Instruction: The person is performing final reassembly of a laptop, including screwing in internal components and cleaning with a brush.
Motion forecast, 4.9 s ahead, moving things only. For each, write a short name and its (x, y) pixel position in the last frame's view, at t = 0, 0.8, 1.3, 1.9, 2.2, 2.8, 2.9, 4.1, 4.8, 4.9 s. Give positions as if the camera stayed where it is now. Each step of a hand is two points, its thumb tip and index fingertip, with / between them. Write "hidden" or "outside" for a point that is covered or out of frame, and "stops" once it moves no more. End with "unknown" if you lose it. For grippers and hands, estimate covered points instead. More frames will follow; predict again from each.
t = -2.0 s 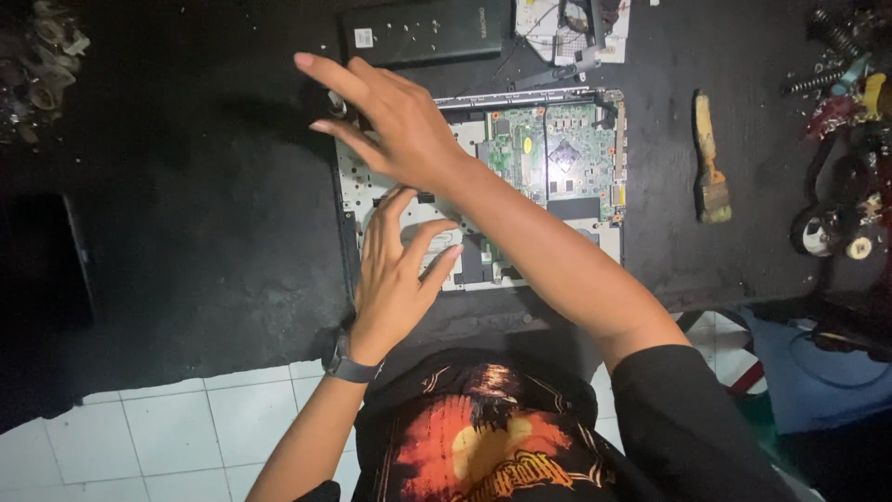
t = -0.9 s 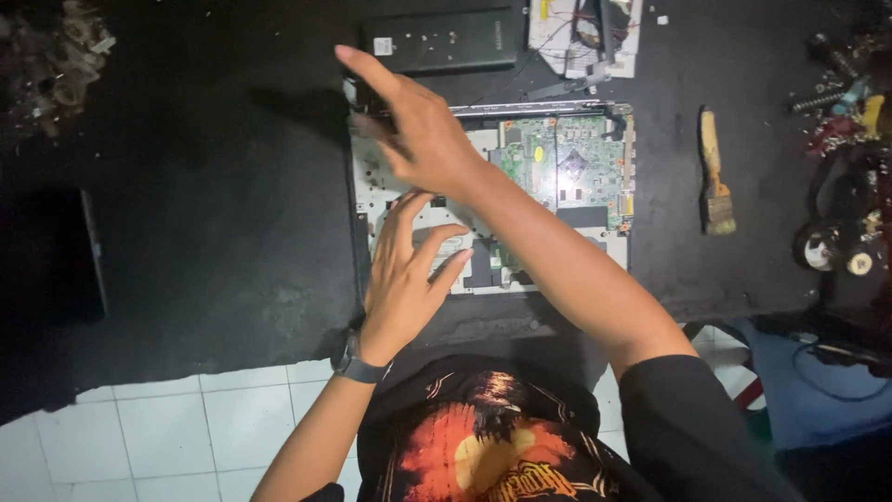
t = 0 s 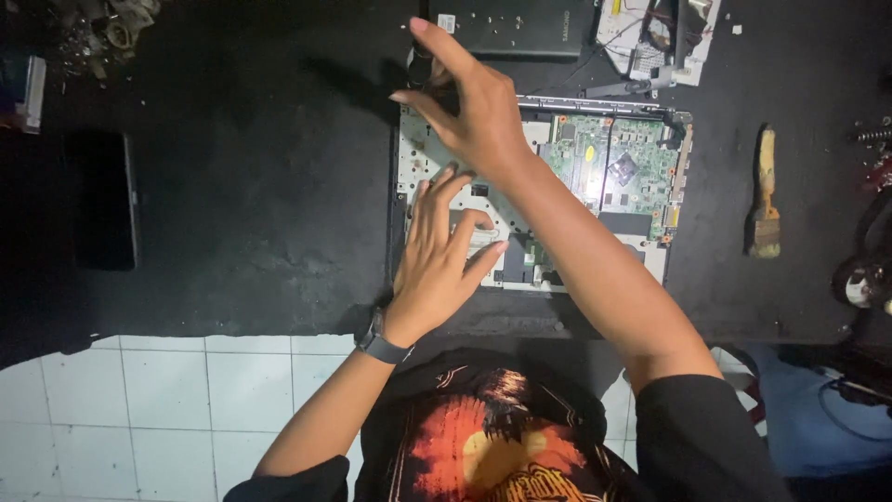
black and white screwdriver: (420, 63) (412, 77) (416, 78) (722, 129) (731, 213) (690, 221) (690, 221) (701, 212) (712, 212) (712, 211)
left hand: (502, 242)/(483, 232) (505, 242)/(487, 229) (504, 246)/(497, 203) (510, 244)/(514, 197) (511, 242)/(517, 195) (507, 238)/(512, 193) (507, 238)/(511, 192) (479, 23)/(471, 16) (470, 7)/(467, 7) outside
right hand: (399, 96)/(416, 31) (409, 89)/(401, 44) (402, 95)/(402, 42) (668, 138)/(775, 66) (707, 227)/(741, 173) (770, 267)/(791, 227) (770, 266)/(789, 229) (686, 246)/(715, 193) (694, 234)/(720, 189) (692, 231)/(726, 179)

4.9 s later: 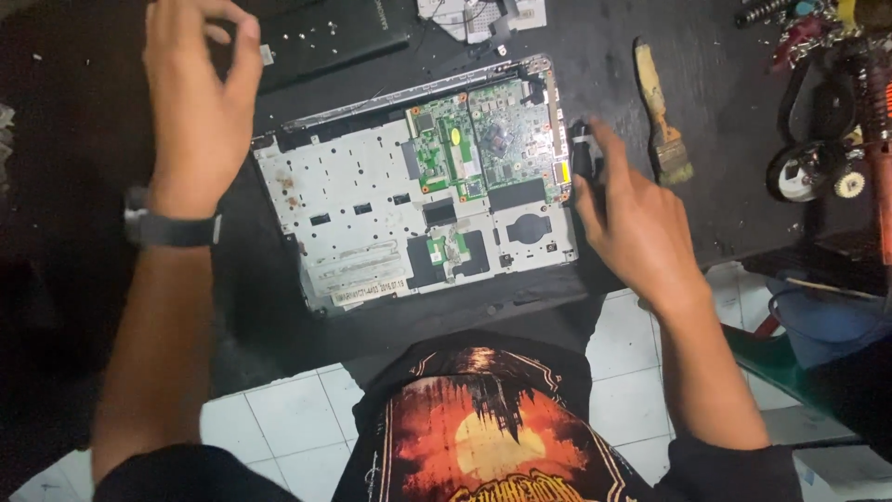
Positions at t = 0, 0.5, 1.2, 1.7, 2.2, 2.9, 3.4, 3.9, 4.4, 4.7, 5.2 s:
black and white screwdriver: (584, 162) (631, 170) (672, 278) (659, 262) (639, 303) (633, 320) (641, 317) (644, 336) (655, 317) (731, 157) (608, 59)
tiny screw: (291, 46) (381, 120) (514, 228) (510, 228) (513, 231) (514, 233) (513, 236) (520, 246) (520, 242) hidden hidden
left hand: (241, 28)/(239, 27) (362, 189)/(345, 173) (504, 236)/(503, 200) (507, 240)/(505, 205) (511, 242)/(502, 214) (513, 242)/(501, 213) (514, 246)/(505, 212) (523, 254)/(499, 217) (523, 249)/(493, 217) (542, 249)/(534, 203) (550, 210)/(552, 146)
right hand: (579, 185)/(596, 120) (628, 177)/(676, 92) (677, 320)/(663, 252) (658, 272)/(691, 226) (626, 305)/(757, 344) (659, 339)/(683, 342) (632, 321)/(758, 385) (625, 334)/(771, 412) (613, 291)/(773, 365) (698, 128)/(871, 157) (590, 50)/(648, 25)

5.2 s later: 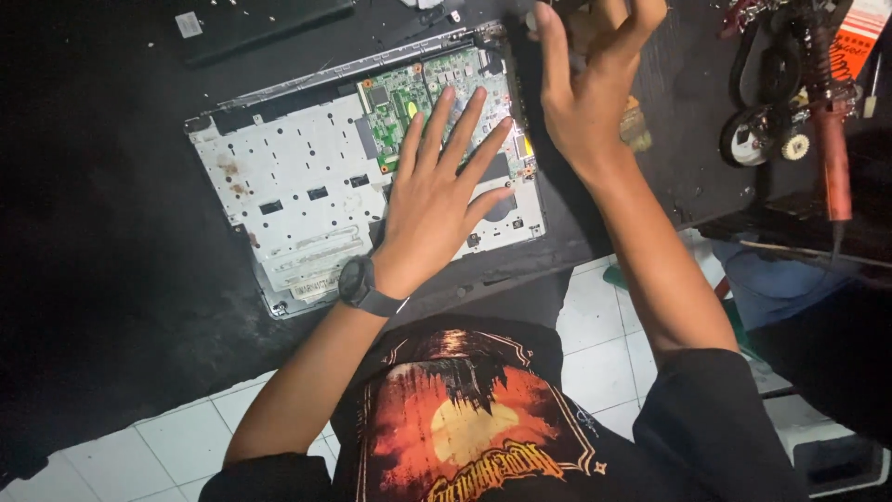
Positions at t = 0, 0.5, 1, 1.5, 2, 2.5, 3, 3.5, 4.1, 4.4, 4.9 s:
black and white screwdriver: (564, 20) (551, 10) (531, 10) (527, 9) outside outside (550, 10) (539, 8) (537, 14) (528, 15) (529, 12)
right hand: (546, 14)/outside (534, 12)/outside (517, 28)/outside (509, 29)/outside (510, 22)/outside (516, 23)/outside (509, 34)/outside (513, 28)/outside (509, 31)/outside (511, 32)/outside (524, 26)/outside

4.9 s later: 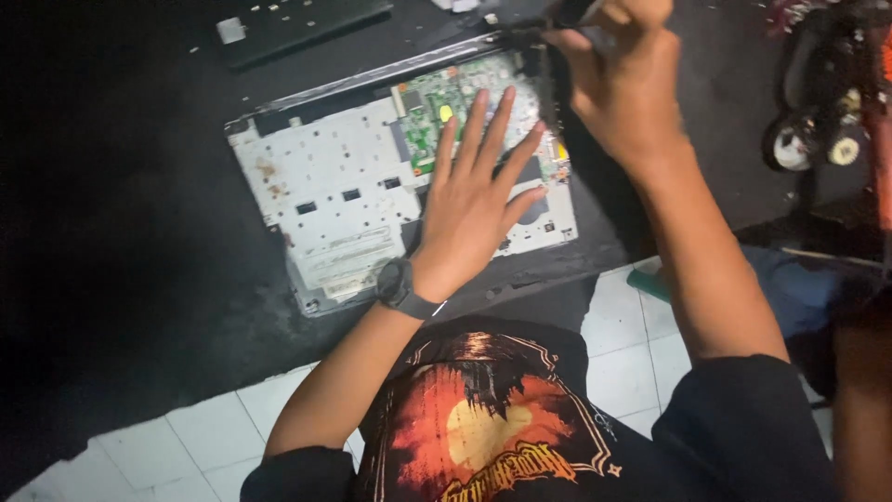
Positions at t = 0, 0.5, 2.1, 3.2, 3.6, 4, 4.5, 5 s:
black and white screwdriver: (569, 14) (606, 13) (537, 178) (554, 384) (562, 352) (536, 282) (431, 38) (417, 36)
tiny screw: hidden hidden hidden (435, 307) (437, 307) (416, 261) hidden hidden
left hand: (550, 187)/(546, 120) (540, 192)/(537, 144) unknown
right hand: (562, 28)/outside (572, 20)/outside (510, 189)/(591, 150) (509, 351)/(657, 443) (499, 337)/(660, 371) (496, 270)/(652, 293) (413, 49)/outside (403, 57)/(429, 2)

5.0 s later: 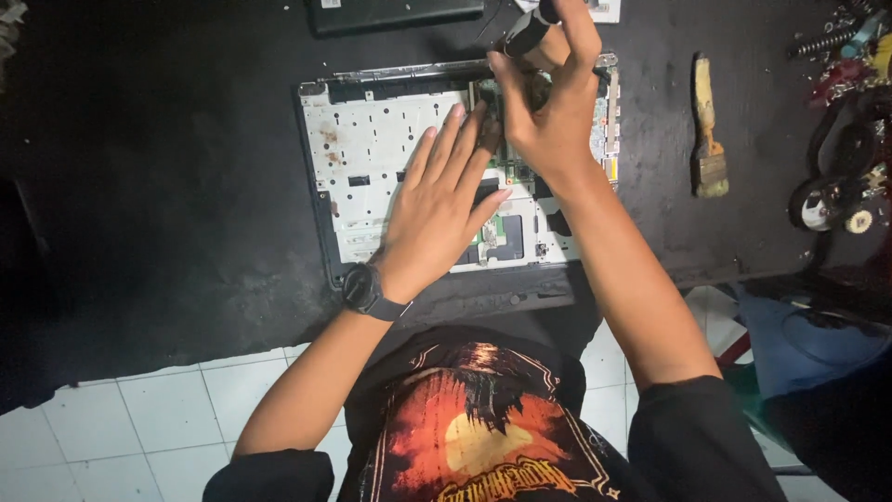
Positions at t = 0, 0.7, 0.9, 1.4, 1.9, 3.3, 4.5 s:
black and white screwdriver: (527, 32) (509, 55) (508, 52) (512, 53) (509, 49) (501, 41) (662, 103)
left hand: (513, 191)/(484, 150) (512, 193)/(486, 148) (512, 191)/(484, 148) (513, 192)/(485, 149) (512, 192)/(482, 156) (511, 191)/(480, 161) (505, 186)/(508, 128)
right hand: (501, 52)/(557, 1) (483, 72)/(529, 21) (478, 70)/(519, 19) (481, 66)/(531, 23) (481, 64)/(529, 19) (489, 58)/(523, 12) (622, 107)/(735, 74)

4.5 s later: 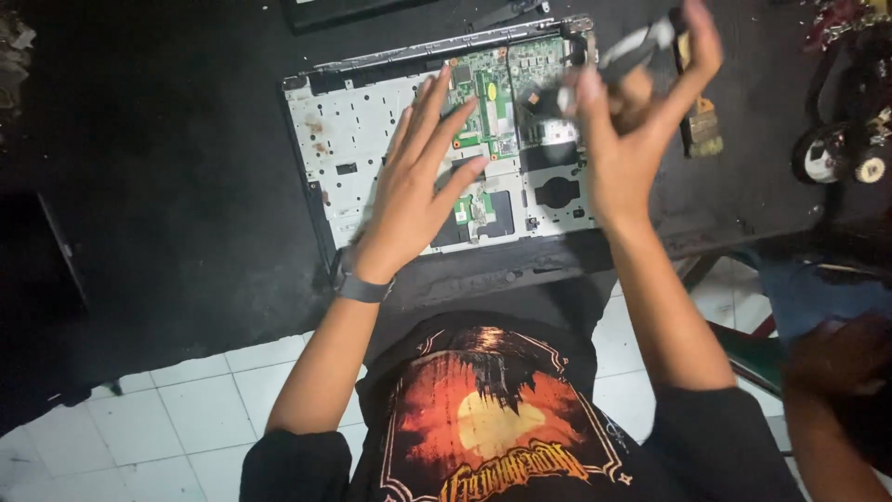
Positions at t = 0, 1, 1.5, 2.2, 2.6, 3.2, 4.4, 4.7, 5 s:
black and white screwdriver: (620, 59) (568, 146) (571, 150) (631, 268) (627, 267) (621, 239) (510, 141) (508, 151) (499, 149)
tiny screw: hidden hidden hidden (487, 233) (491, 237) (491, 210) hidden hidden hidden
right hand: (584, 69)/(687, 19) (539, 160)/(605, 108) (542, 162)/(610, 114) (590, 282)/(759, 288) (586, 246)/(740, 303) (585, 232)/(741, 274) (504, 161)/(522, 129) (503, 164)/(525, 136) (500, 161)/(511, 138)

